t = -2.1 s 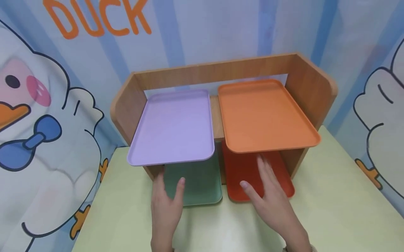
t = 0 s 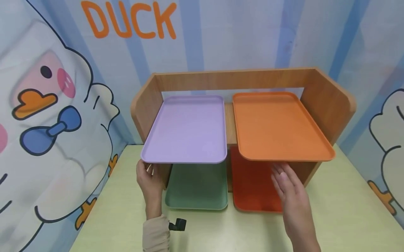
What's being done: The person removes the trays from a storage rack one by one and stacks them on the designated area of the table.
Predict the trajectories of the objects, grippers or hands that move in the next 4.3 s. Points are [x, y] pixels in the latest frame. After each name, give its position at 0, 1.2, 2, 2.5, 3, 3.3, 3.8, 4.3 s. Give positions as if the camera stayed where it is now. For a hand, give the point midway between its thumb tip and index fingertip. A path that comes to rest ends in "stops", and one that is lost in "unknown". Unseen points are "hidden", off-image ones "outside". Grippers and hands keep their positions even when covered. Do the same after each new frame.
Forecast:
right hand: [275, 161] [281, 152] [282, 149] [281, 151] [284, 154] [284, 158] [286, 163] [288, 167]

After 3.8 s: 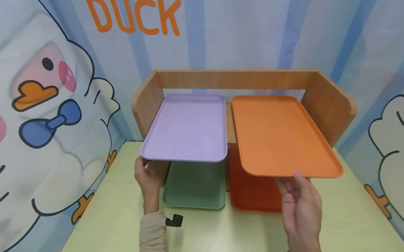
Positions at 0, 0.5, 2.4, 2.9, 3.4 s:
orange tray: [278, 132] [278, 132] hidden [263, 145] [259, 150]

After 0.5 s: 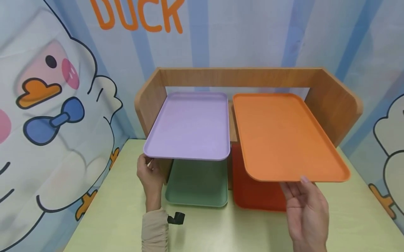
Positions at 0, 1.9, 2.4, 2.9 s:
orange tray: [282, 134] hidden [268, 144] [264, 149]

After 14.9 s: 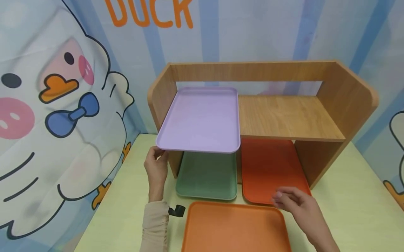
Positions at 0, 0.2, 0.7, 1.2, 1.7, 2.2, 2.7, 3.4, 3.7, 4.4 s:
purple tray: [203, 118] [203, 118] [203, 118] [203, 118] [203, 118] [203, 117] [207, 120] [214, 124] [216, 126] [217, 132]
right hand: [270, 187] [263, 174] [249, 153] [234, 144] [230, 142] [228, 143] [236, 146] [249, 153] [253, 156] [264, 159]

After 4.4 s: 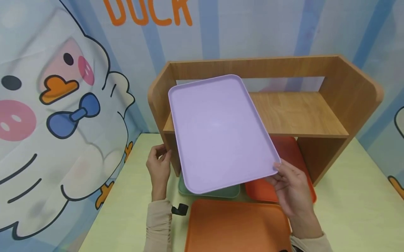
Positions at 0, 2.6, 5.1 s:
purple tray: [218, 130] [227, 194] hidden
right hand: [266, 157] [287, 182] unknown

